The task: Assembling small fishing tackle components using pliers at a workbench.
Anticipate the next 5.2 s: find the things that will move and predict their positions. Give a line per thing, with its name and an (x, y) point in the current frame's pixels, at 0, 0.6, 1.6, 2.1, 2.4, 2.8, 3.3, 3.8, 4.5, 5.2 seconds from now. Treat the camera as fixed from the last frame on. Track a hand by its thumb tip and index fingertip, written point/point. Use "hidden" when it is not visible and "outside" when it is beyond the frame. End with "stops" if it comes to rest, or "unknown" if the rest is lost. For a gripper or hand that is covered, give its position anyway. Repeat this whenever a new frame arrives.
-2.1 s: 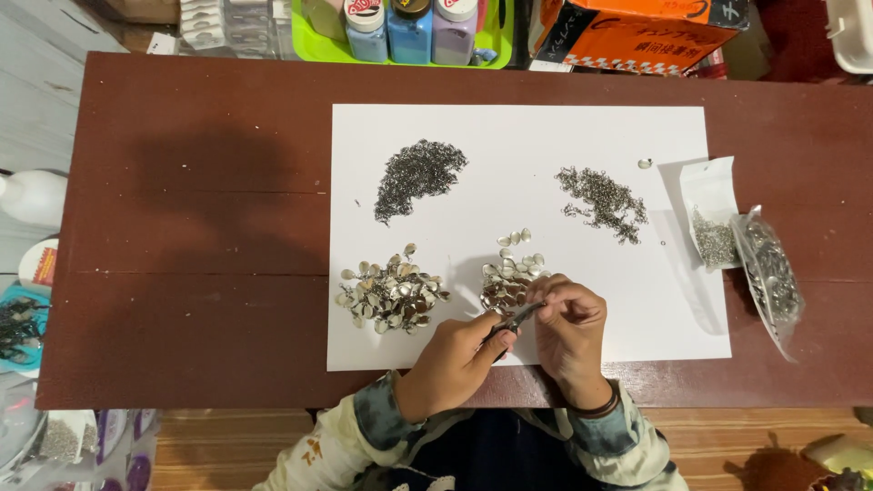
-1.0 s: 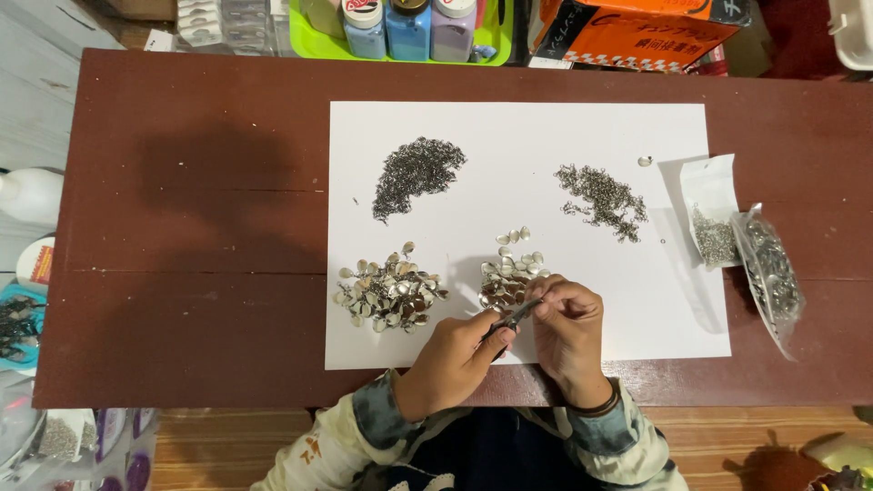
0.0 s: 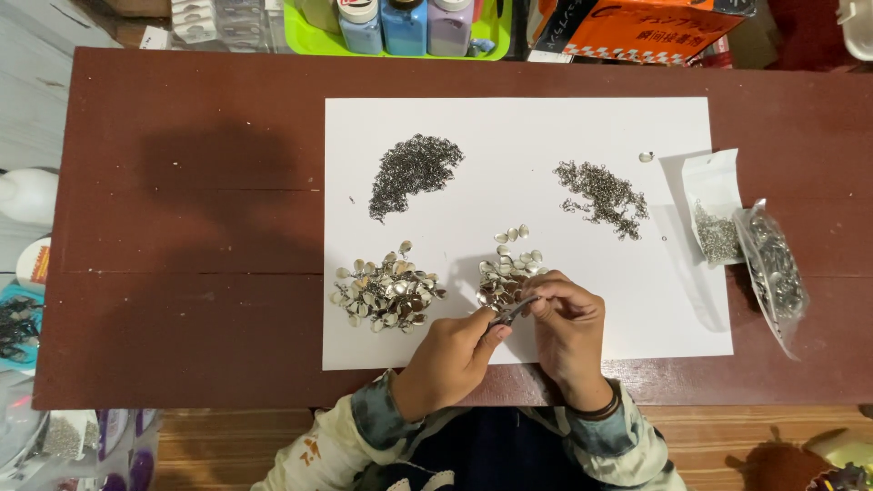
black-handled pliers: (503, 318) (504, 317) (488, 307) stops
small dark fishing swivel: (537, 296) (537, 297) hidden hidden hidden hidden hidden (552, 278) stops
left hand: (505, 332)/(485, 342) (506, 333)/(486, 341) (491, 319)/(476, 335) stops
right hand: (531, 302)/(533, 292) (533, 303)/(532, 295) (522, 308)/(530, 288) (539, 293)/(525, 276) (504, 298)/(494, 273) (513, 290)/(504, 287) (552, 283)/(551, 287) (555, 289)/(558, 270) (557, 284)/(559, 279) (557, 285)/(559, 278)

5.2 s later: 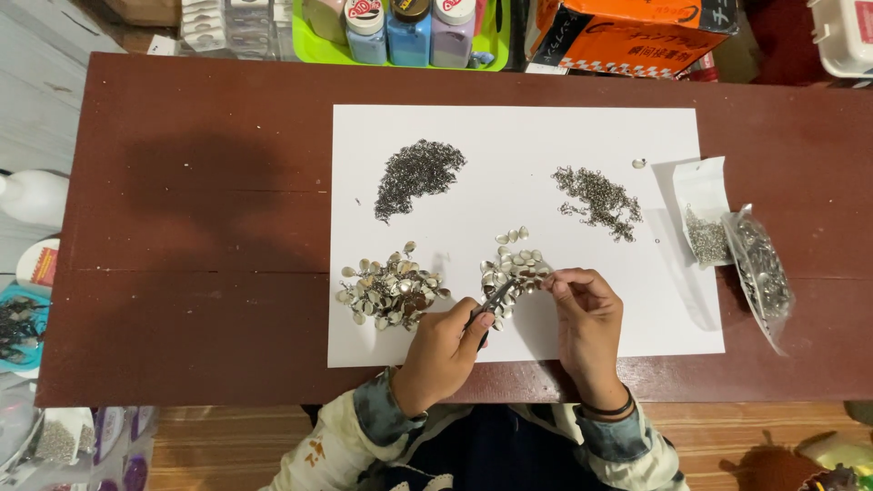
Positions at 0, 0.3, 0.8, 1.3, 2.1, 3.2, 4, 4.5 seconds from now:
black-handled pliers: (488, 306) (490, 308) (490, 308) (496, 308) (494, 322) (486, 345) (494, 327) (486, 328)
small dark fishing swivel: (548, 278) (546, 284) (545, 277) (537, 278) (533, 296) (538, 322) (534, 314) (525, 318)
silver spinner blade: (547, 282) (547, 288) (541, 284) (533, 286) (536, 300) (544, 324) (540, 314) (530, 321)
left hand: (489, 318)/(476, 334) (491, 321)/(477, 336) (491, 323)/(476, 337) (494, 321)/(471, 338) (499, 325)/(486, 354) (500, 345)/(484, 375) (493, 340)/(473, 341) (479, 338)/(455, 343)
right hand: (556, 284)/(557, 277) (556, 290)/(558, 283) (552, 286)/(552, 286) (537, 291)/(539, 269) (539, 296)/(539, 301) (552, 316)/(550, 327) (540, 312)/(545, 305) (529, 317)/(533, 309)

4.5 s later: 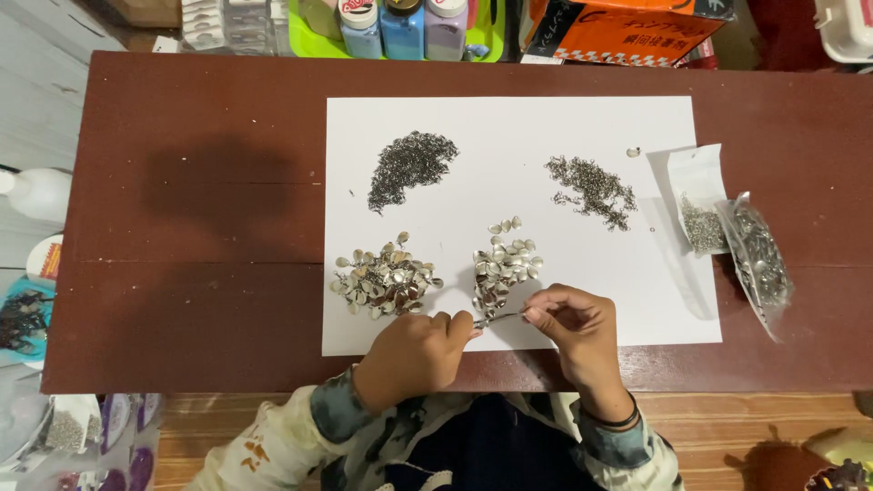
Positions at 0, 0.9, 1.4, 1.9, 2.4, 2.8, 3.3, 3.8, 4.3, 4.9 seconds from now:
black-handled pliers: (482, 323) (483, 319) (479, 325) (471, 320) (432, 302) (415, 277) (412, 268) (490, 245) (539, 209) (589, 174)
small dark fishing swivel: (521, 314) (522, 311) (517, 318) (508, 311) (454, 310) (429, 285) hidden hidden hidden hidden
silver spinner blade: (527, 316) (527, 318) (524, 324) (513, 321) (459, 314) (430, 289) hidden hidden hidden hidden
left hand: (475, 333)/(452, 338) (464, 328)/(454, 330) (464, 334)/(446, 337) (490, 346)/(474, 328) (453, 319)/(439, 331) (418, 291)/(398, 303) (422, 283)/(408, 281) (493, 260)/(477, 264) (561, 202)/(555, 203) (586, 195)/(567, 187)
right hand: (525, 312)/(529, 305) (523, 308)/(515, 308) (521, 315)/(514, 314) (511, 312)/(505, 308) (459, 310)/(456, 305) (432, 286)/(428, 283) (496, 265)/(492, 259) (597, 239)/(611, 214) (582, 216)/(589, 204) (606, 206)/(612, 205)

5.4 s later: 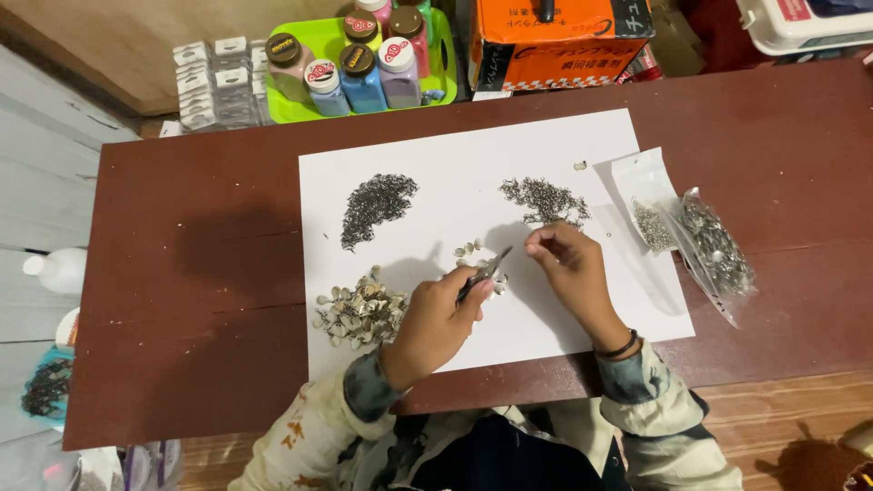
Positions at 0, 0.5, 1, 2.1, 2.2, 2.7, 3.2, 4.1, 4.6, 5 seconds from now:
black-handled pliers: (482, 274) (472, 322) (470, 332) (471, 331) (471, 331) (466, 332) (466, 332) (448, 318) stops
small dark fishing swivel: (527, 247) (503, 295) (494, 309) (497, 307) (497, 306) (492, 308) (490, 308) hidden hidden hidden
left hand: (487, 285)/(487, 294) (472, 340)/(475, 329) (470, 350)/(472, 343) (470, 349)/(472, 339) (470, 349)/(472, 339) (467, 344)/(459, 355) (466, 343)/(457, 357) (443, 320)/(449, 340) stops
right hand: (526, 248)/(527, 244) (503, 302)/(508, 293) (494, 318)/(499, 307) (495, 316)/(503, 308) (496, 316)/(503, 307) (490, 317)/(500, 307) (489, 317)/(499, 309) (501, 303)/(507, 295) (490, 302)/(493, 295) (488, 305)/(494, 299)

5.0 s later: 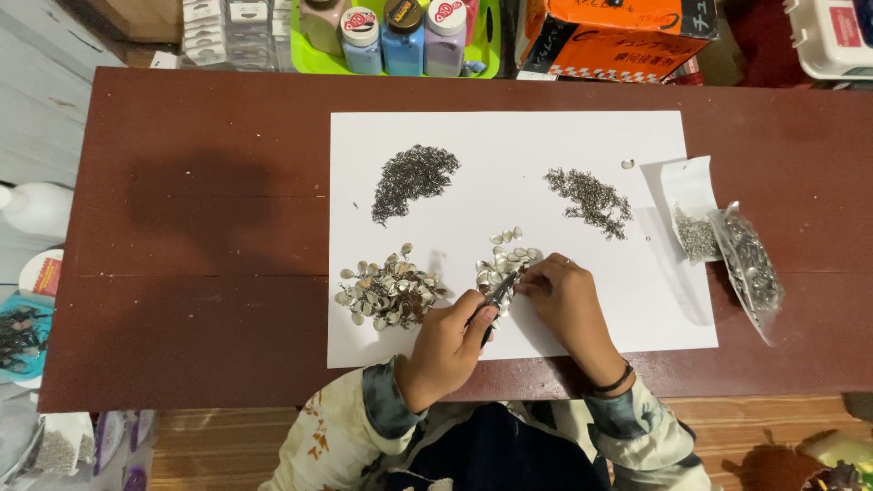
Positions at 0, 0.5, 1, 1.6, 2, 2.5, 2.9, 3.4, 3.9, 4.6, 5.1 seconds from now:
black-handled pliers: (492, 300) (492, 303) (492, 302) (494, 299) (495, 300) (499, 314) (502, 321) (503, 324) (501, 337) (503, 303) (504, 306)
small dark fishing swivel: hidden hidden hidden hidden (535, 270) (546, 287) (540, 298) (540, 299) (542, 307) (540, 292) (538, 297)
silver spinner blade: hidden hidden hidden (525, 278) (536, 275) (550, 295) (543, 305) (544, 306) (546, 312) (544, 295) (540, 309)
left hand: (488, 306)/(488, 327) (489, 305)/(489, 326) (487, 306)/(491, 323) (488, 303)/(490, 320) (491, 303)/(492, 322) (505, 320)/(492, 345) (505, 324)/(493, 348) (507, 326)/(491, 351) (511, 336)/(498, 359) (492, 315)/(489, 315) (476, 320)/(482, 311)
right hand: (519, 288)/(525, 283) (514, 290)/(514, 277) (513, 286)/(517, 276) (525, 274)/(524, 273) (538, 274)/(545, 275) (554, 288)/(554, 299) (550, 298)/(548, 308) (550, 299)/(550, 309) (558, 305)/(553, 312) (542, 288)/(546, 286) (533, 299)/(532, 292)

